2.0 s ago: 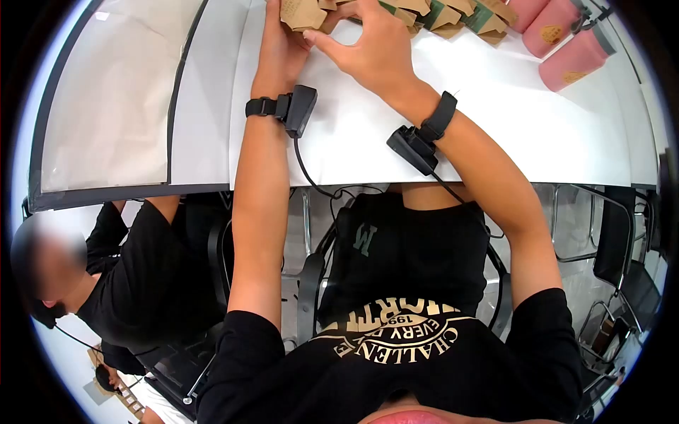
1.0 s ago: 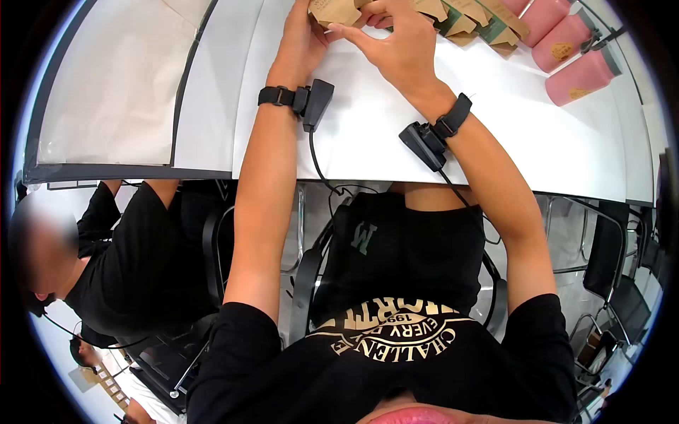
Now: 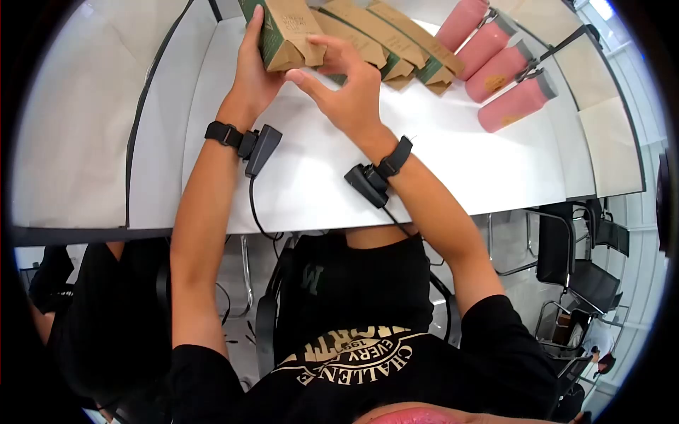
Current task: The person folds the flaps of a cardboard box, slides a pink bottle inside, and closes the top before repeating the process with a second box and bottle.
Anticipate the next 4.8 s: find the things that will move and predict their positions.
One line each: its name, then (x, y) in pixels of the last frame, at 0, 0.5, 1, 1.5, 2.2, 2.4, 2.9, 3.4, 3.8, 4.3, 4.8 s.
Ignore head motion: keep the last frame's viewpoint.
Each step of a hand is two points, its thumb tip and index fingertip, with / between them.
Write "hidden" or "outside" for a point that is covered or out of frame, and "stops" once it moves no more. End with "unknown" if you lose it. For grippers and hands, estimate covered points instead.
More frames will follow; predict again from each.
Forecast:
brown and green cardboard box: (283, 26) (280, 13) (290, 20) (294, 22) (284, 16) (284, 13) (291, 19) (292, 27) (291, 27) (294, 28) (301, 53)
left hand: (253, 11)/(292, 18) (261, 9)/(297, 24) (271, 12)/(303, 30) (274, 15)/(306, 34) (276, 14)/(293, 30) (282, 15)/(286, 28) (288, 19)/(287, 29) (287, 17)/(286, 30) (280, 15)/(290, 31) (284, 17)/(280, 26) (268, 18)/(286, 29)
right hand: (292, 73)/(313, 39) (308, 48)/(328, 30) (315, 46)/(336, 35) (321, 45)/(339, 36) (330, 39)/(336, 31) (339, 36)/(342, 31) (345, 38)/(348, 35) (339, 46)/(344, 41) (334, 45)/(337, 38) (335, 47)/(340, 41) (325, 44)/(330, 35)

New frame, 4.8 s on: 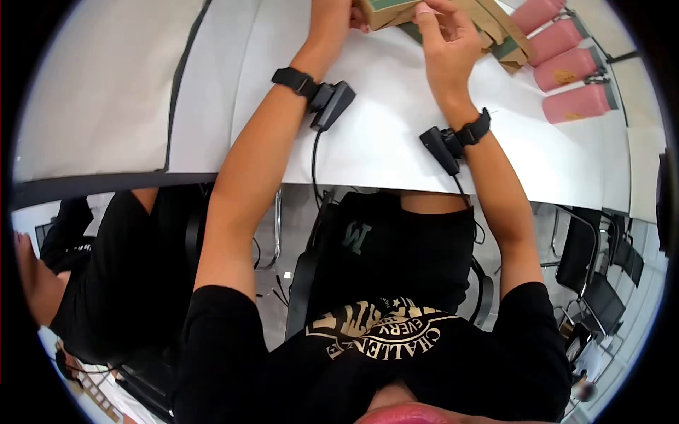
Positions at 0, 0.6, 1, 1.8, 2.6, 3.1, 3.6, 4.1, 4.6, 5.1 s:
brown and green cardboard box: (387, 10) (365, 1) outside outside outside outside outside outside outside outside
pink bottle with grey lid: (578, 103) (578, 103) (578, 103) (578, 103) (578, 103) (578, 103) (578, 103) (590, 114) hidden hidden
left hand: outside outside outside outside outside outside outside stops
right hand: (419, 6)/outside (406, 12)/(410, 2) (410, 6)/(408, 2) (385, 15)/outside (391, 29)/outside (426, 15)/(427, 7) (573, 107)/(582, 118) (564, 117)/(573, 114) unknown

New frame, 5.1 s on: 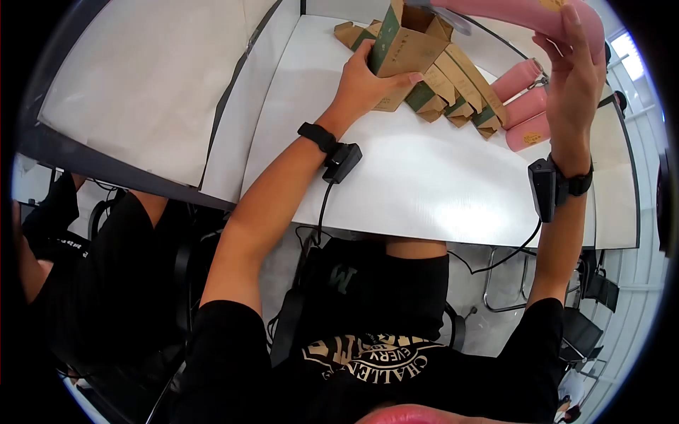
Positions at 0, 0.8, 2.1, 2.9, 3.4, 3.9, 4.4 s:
brown and green cardboard box: (405, 53) (404, 59) (388, 48) (405, 56) (411, 59) (409, 67) (409, 59)
pink bottle with grey lid: (520, 13) hidden hidden (428, 29) (408, 25) hidden hidden
left hand: (421, 79)/(391, 51) (420, 82)/(390, 50) (409, 69)/(375, 47) (418, 74)/(387, 46) (417, 76)/(390, 48) (410, 71)/(388, 55) (416, 72)/(390, 48)
right hand: (574, 14)/outside outside outside (436, 22)/outside (447, 9)/outside (456, 32)/(449, 19) (458, 35)/(452, 27)

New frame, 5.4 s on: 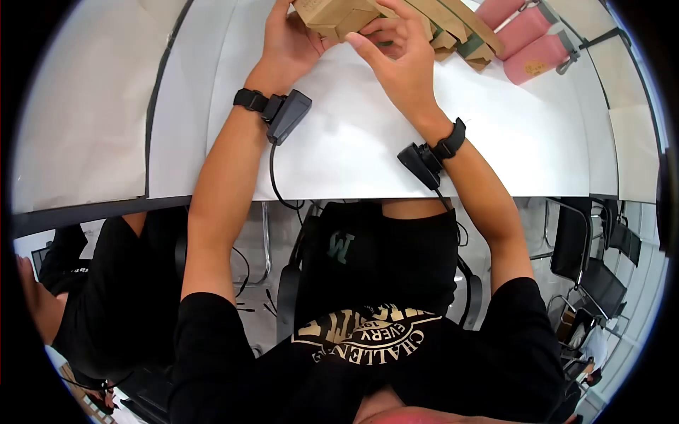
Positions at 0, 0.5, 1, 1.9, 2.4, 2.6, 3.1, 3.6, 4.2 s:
brown and green cardboard box: (334, 15) (344, 45) (333, 32) outside outside outside (236, 14) stops
brown and green cardboard box: (414, 18) (414, 18) (414, 18) (357, 8) outside outside outside (310, 10) (321, 8)
left hand: outside outside outside outside (275, 20)/outside (270, 12)/outside outside outside (328, 2)/outside
right hand: (352, 39)/(374, 6) (353, 35)/(386, 3) (346, 51)/(364, 13) (385, 31)/(413, 6) (386, 30)/(404, 8) (409, 20)/(424, 18) (463, 9)/(453, 7) (365, 32)/(346, 58) (353, 45)/(360, 22)

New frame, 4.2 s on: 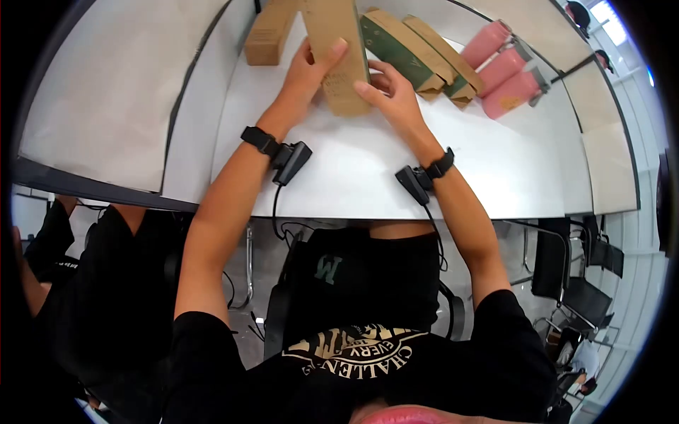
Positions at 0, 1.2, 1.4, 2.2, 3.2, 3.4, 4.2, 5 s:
brown and green cardboard box: (337, 51) (325, 84) (319, 76) (347, 79) (357, 68) (363, 75) (361, 67) (372, 77)
left hand: (343, 47)/(334, 39) (325, 40)/(355, 45) (309, 31)/(347, 38) (316, 33)/(336, 29) (359, 87)/(352, 33) (353, 74)/(352, 36) (331, 43)/(338, 31) (343, 54)/(346, 37)
right hand: (358, 85)/(363, 65) (500, 103)/(514, 106) (498, 100)/(510, 100) (358, 99)/(361, 62) (387, 78)/(377, 61) (387, 79)/(380, 66) (384, 80)/(385, 65) (378, 88)/(384, 72)

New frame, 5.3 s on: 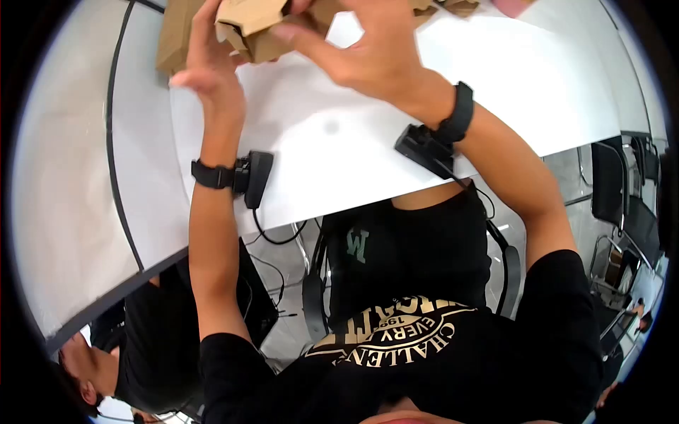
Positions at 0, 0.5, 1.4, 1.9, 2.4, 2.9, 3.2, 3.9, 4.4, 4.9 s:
brown and green cardboard box: (265, 23) (269, 12) (278, 18) (264, 9) (263, 2) (252, 12) outside outside outside outside
pink bottle with grey lid: (513, 5) (513, 5) (513, 5) (513, 5) (513, 5) (513, 5) outside hidden hidden hidden
left hand: (155, 102)/outside (228, 17)/outside (296, 41)/outside (304, 50)/outside (248, 16)/outside (269, 23)/(226, 3) (298, 48)/(261, 10) (296, 49)/(258, 13) (298, 48)/(260, 15) (301, 50)/(267, 11)
right hand: (290, 24)/outside (304, 25)/(287, 2) (284, 25)/outside (297, 2)/outside (298, 4)/outside outside/(527, 6) outside unknown

